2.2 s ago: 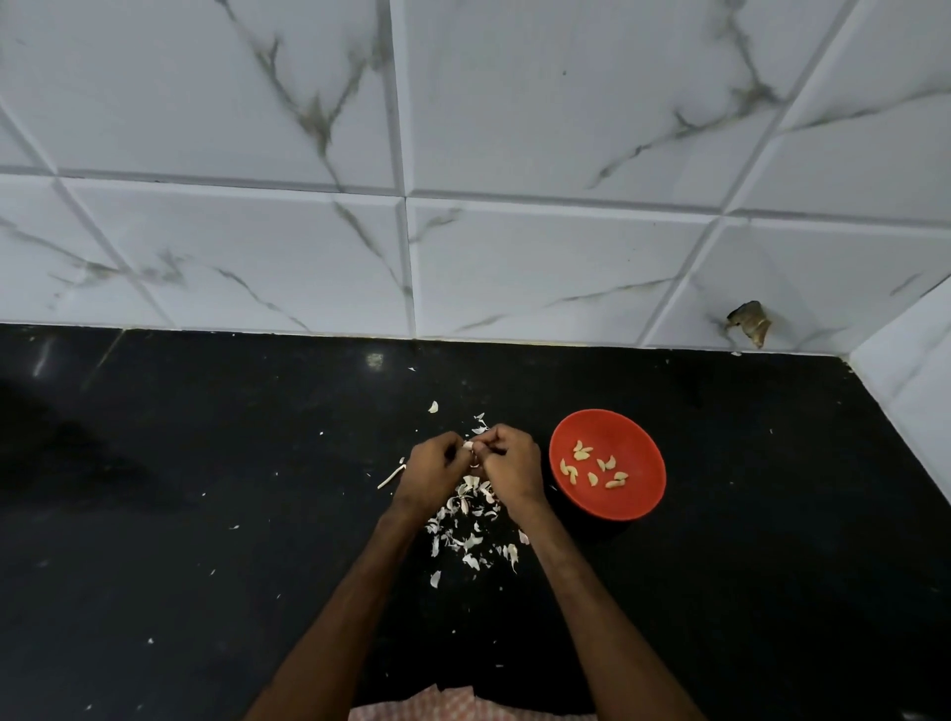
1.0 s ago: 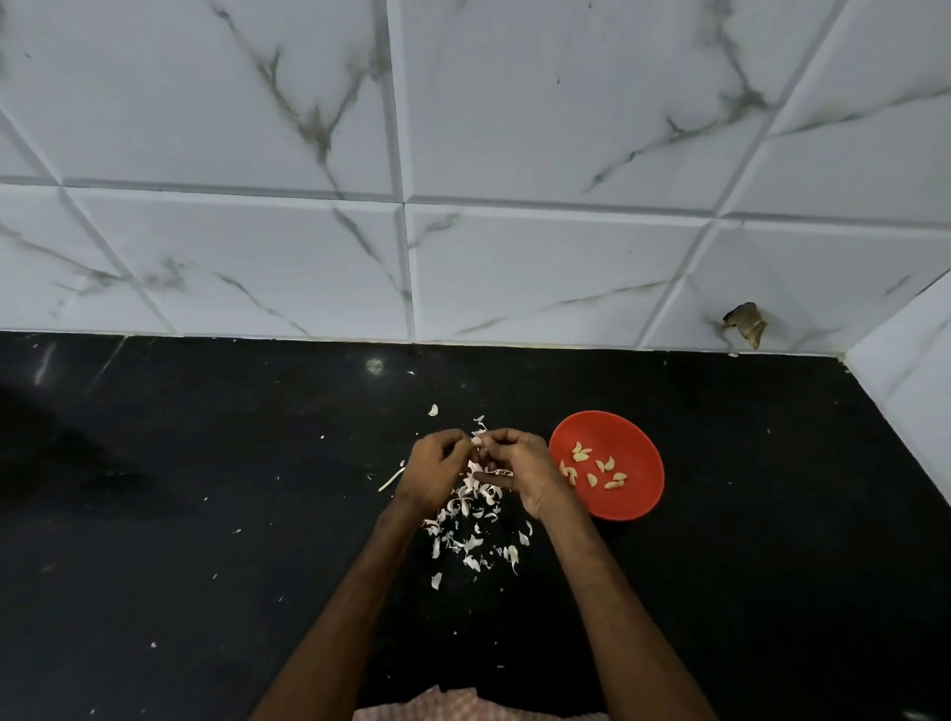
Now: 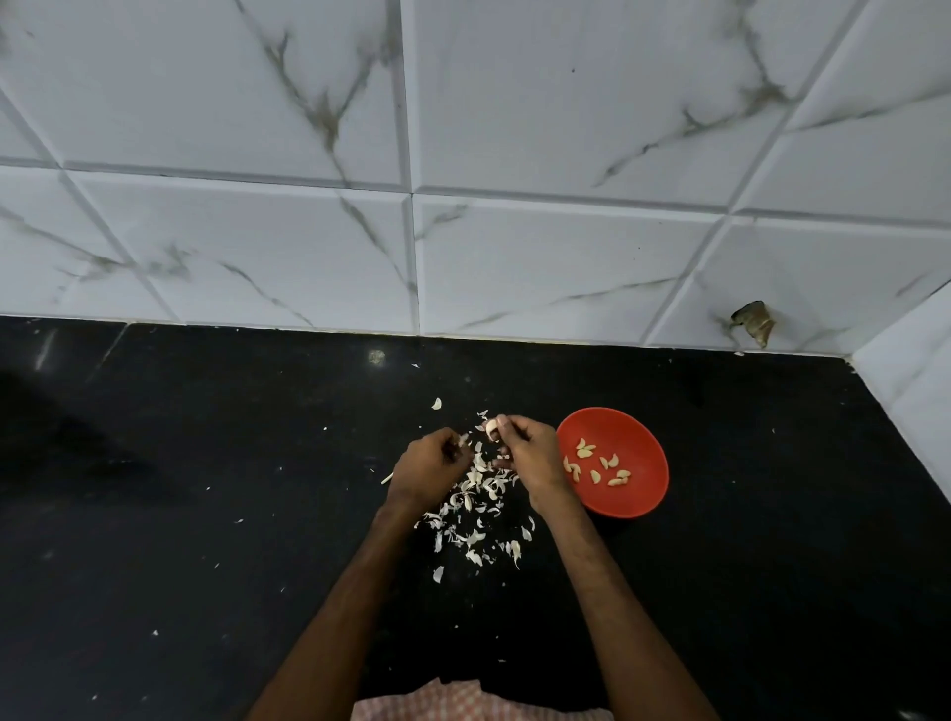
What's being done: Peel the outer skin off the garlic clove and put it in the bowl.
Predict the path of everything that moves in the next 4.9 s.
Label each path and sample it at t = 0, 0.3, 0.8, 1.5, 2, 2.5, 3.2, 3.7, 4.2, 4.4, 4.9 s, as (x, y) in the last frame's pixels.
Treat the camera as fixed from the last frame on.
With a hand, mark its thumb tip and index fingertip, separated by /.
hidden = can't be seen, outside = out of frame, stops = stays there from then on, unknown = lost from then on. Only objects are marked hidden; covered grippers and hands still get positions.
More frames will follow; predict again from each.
garlic clove: (492, 427) (485, 429) (484, 429) (478, 430) (476, 430) (473, 425) (481, 417) (481, 415) (465, 400) stops
left hand: (470, 452)/(463, 454) (464, 448)/(459, 448) (471, 437)/(456, 466) (478, 442)/(473, 448) (479, 443)/(475, 453) (474, 436)/(477, 447) (476, 423)/(473, 424) (482, 425)/(484, 417) (463, 404)/(469, 397) (461, 406)/(466, 399) (468, 412)/(467, 404)
right hand: (500, 420)/(489, 422) (492, 427)/(484, 424) (494, 428)/(485, 425) (488, 430)/(482, 429) (487, 427)/(480, 429) (484, 423)/(478, 423) (488, 421)/(482, 419) (488, 416)/(487, 417) (496, 408)/(490, 414) (484, 409)/(486, 425) (478, 416)/(472, 419)

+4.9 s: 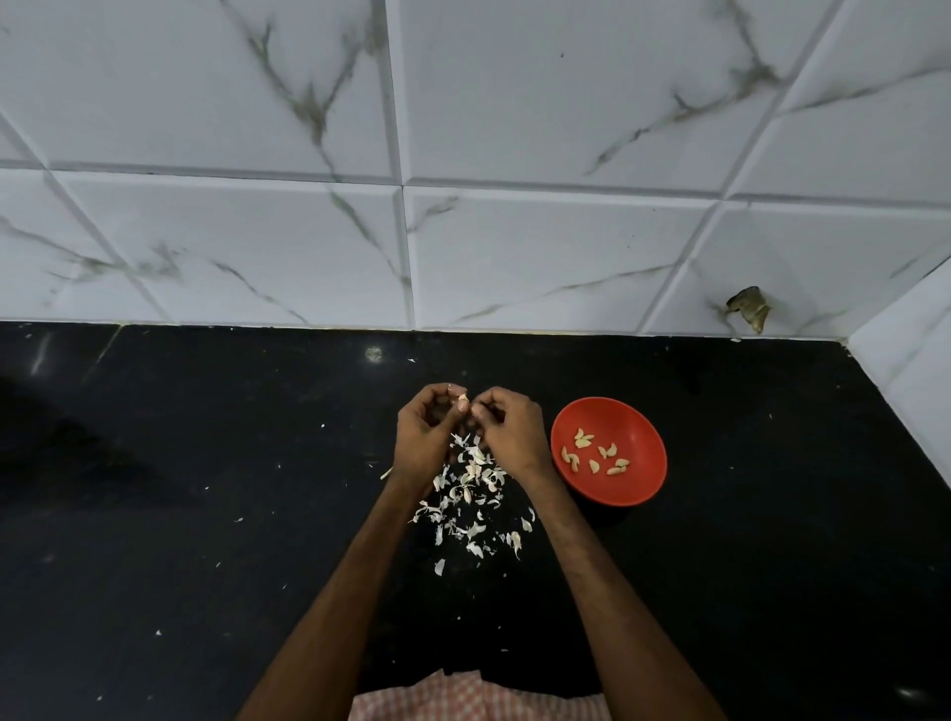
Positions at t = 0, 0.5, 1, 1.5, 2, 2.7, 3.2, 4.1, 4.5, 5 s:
garlic clove: (462, 398) (464, 402) (464, 405) (460, 395) (469, 392) (485, 381) (474, 397) (472, 398) (472, 396) (457, 389)
left hand: (464, 405)/(464, 397) (465, 405)/(470, 405) (465, 409)/(467, 412) (458, 401)/(467, 391) (463, 395)/(464, 401) (471, 399)/(470, 393) (467, 404)/(473, 382) (468, 407)/(477, 395) (463, 401)/(469, 397) (453, 393)/(464, 377)
right hand: (475, 408)/(469, 411) (464, 407)/(471, 425) (471, 415)/(481, 426) (480, 400)/(485, 400) (471, 404)/(473, 402) (491, 388)/(490, 390) (485, 404)/(479, 406) (483, 401)/(480, 402) (479, 400)/(477, 403) (492, 400)/(491, 415)

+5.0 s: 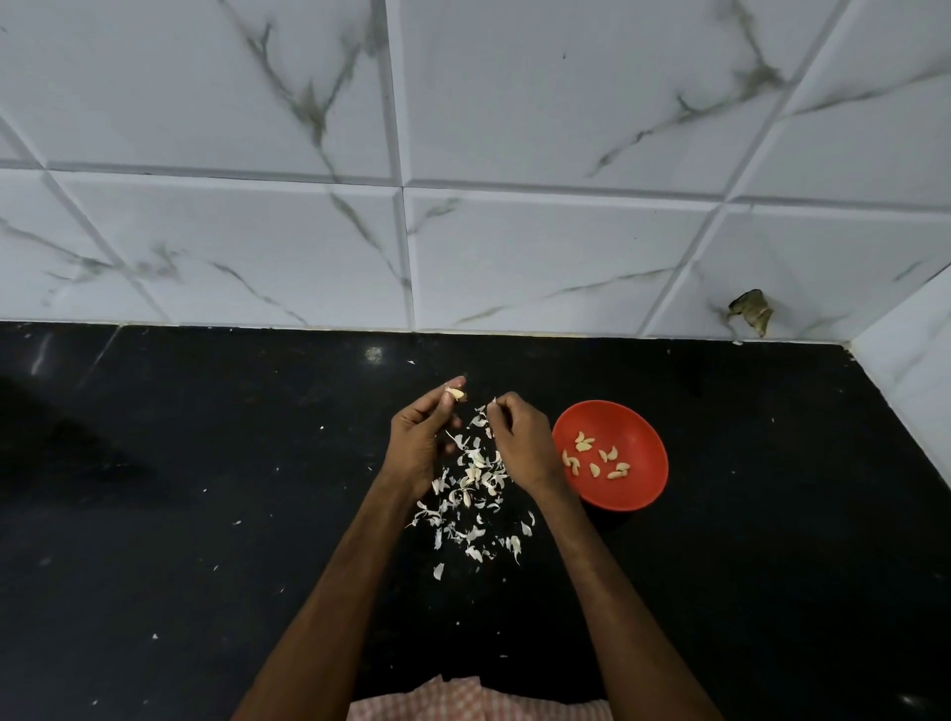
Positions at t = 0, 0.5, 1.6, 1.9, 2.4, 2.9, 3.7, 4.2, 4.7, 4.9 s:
garlic clove: (456, 392) (454, 387) (470, 390) (471, 393) (480, 392) (482, 399) (484, 398) (481, 389) (478, 396) (479, 399)
left hand: (453, 396)/(463, 381) (451, 395)/(453, 382) (468, 401)/(470, 390) (472, 401)/(468, 399) (474, 400)/(476, 388) (478, 405)/(479, 395) (479, 406)/(478, 395) (472, 398)/(471, 390) (476, 399)/(473, 387) (474, 404)/(480, 391)
right hand: (492, 404)/(490, 419) (491, 427)/(484, 403) (482, 397)/(473, 398) (486, 394)/(479, 391) (484, 396)/(484, 393) (489, 397)/(487, 397) (489, 402)/(487, 399) (489, 392)/(486, 389) (484, 396)/(490, 393) (483, 401)/(491, 395)

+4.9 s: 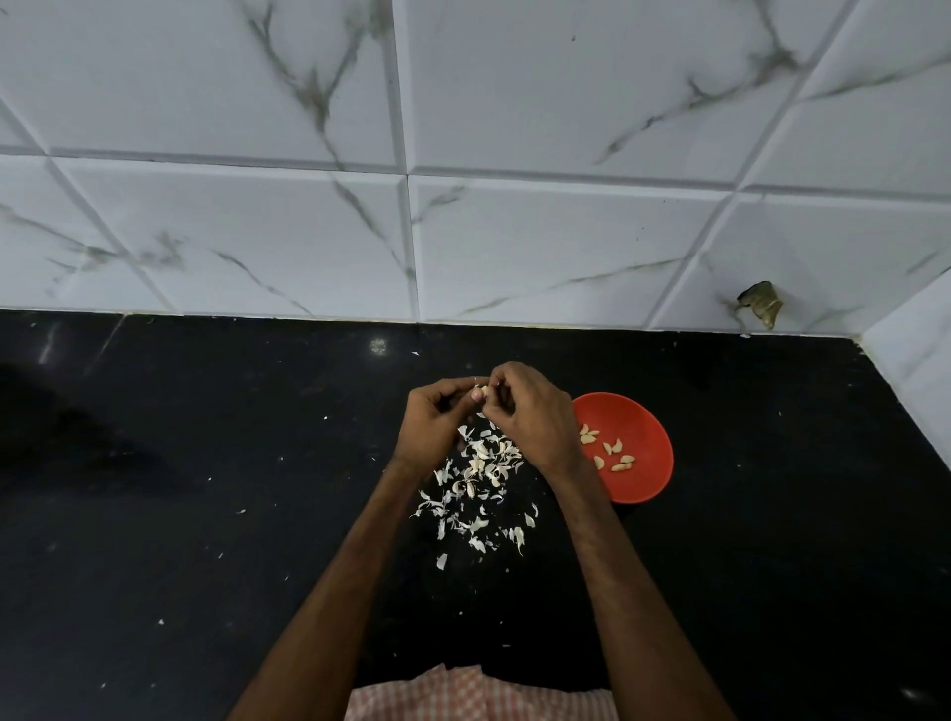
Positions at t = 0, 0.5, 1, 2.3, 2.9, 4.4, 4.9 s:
garlic clove: (483, 389) (479, 387) (471, 379) (453, 379) (524, 404) (618, 453) (618, 453)
left hand: (478, 395)/(484, 382) (476, 394)/(487, 384) (467, 388)/(473, 375) (452, 391)/(451, 390) (518, 408)/(522, 404) (448, 514)/(457, 486) (432, 479)/(438, 476)
right hand: (487, 392)/(496, 386) (485, 388)/(490, 381) (480, 384)/(479, 386) (483, 435)/(488, 421) (578, 378)/(520, 360) (499, 492)/(488, 450) (496, 488)/(488, 468)

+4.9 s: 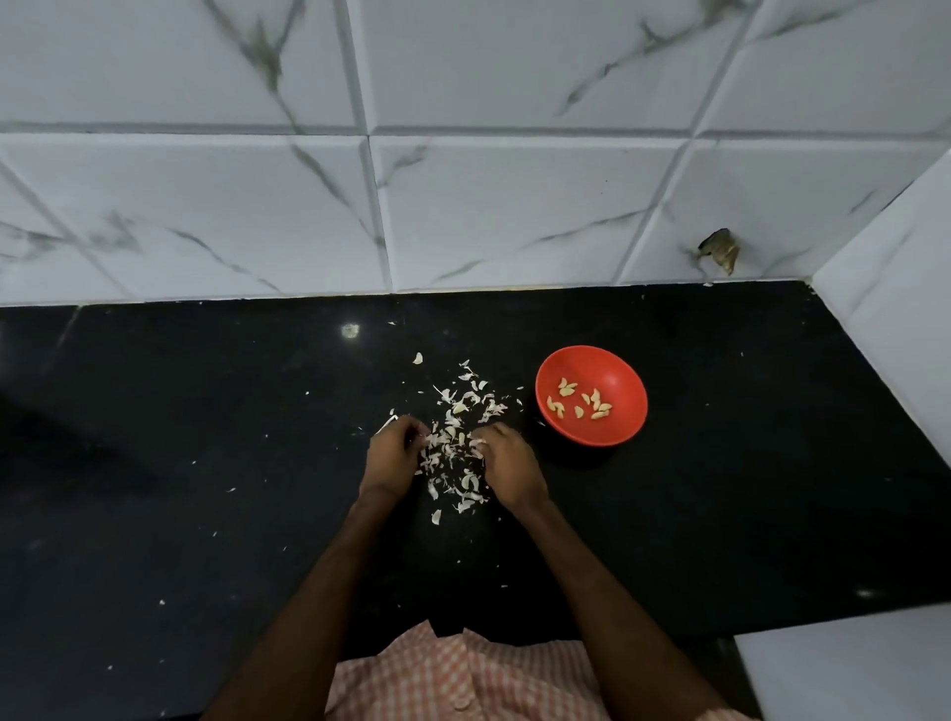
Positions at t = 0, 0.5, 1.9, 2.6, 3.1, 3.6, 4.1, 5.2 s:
garlic clove: hidden (461, 471) (452, 429) (450, 420) (454, 417) (448, 404) stops
left hand: (420, 442)/(426, 438) (431, 447)/(435, 441) (446, 437)/(445, 430) (450, 428)/(451, 424) (449, 423)/(451, 426) (440, 409)/(444, 404) (438, 406)/(444, 395) (442, 402)/(443, 396)
right hand: (483, 445)/(474, 427) (462, 471)/(465, 465) (464, 434)/(458, 412) (458, 421)/(457, 421) (455, 421)/(454, 419) (460, 406)/(455, 408) (452, 403)/(450, 403) (449, 404)/(453, 411)

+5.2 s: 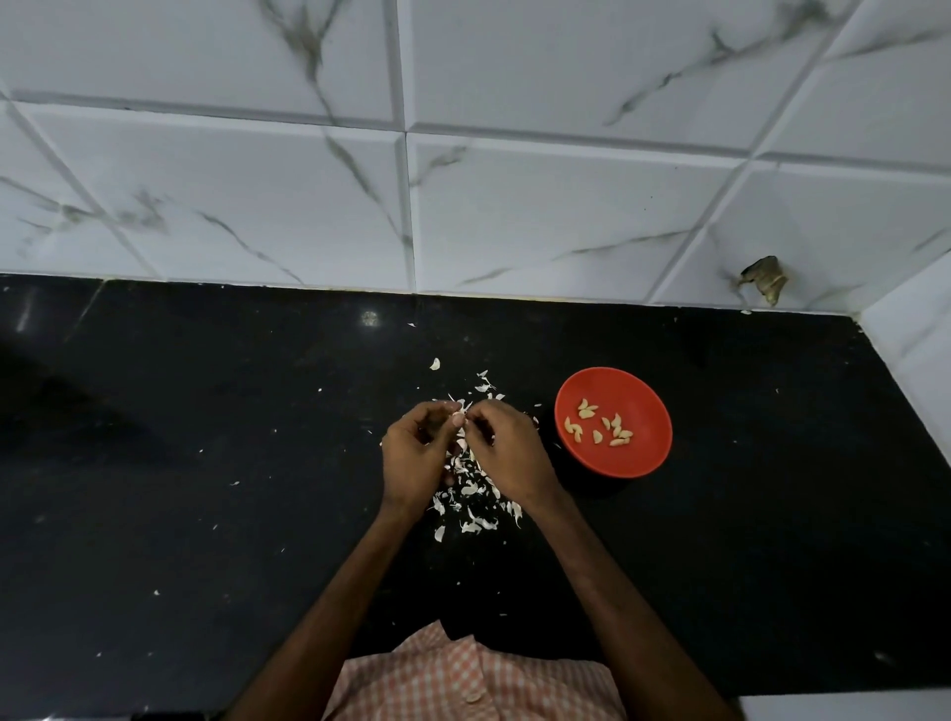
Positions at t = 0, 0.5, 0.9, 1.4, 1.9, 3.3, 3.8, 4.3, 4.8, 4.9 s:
right hand: (463, 420)/(467, 428) (475, 424)/(475, 431) (471, 418)/(472, 427) (471, 416)/(466, 411) (466, 417)/(460, 416) (468, 420)/(466, 411) (479, 409)/(474, 414) (470, 409)/(471, 418) (471, 412)/(469, 419) (479, 406)/(474, 418)

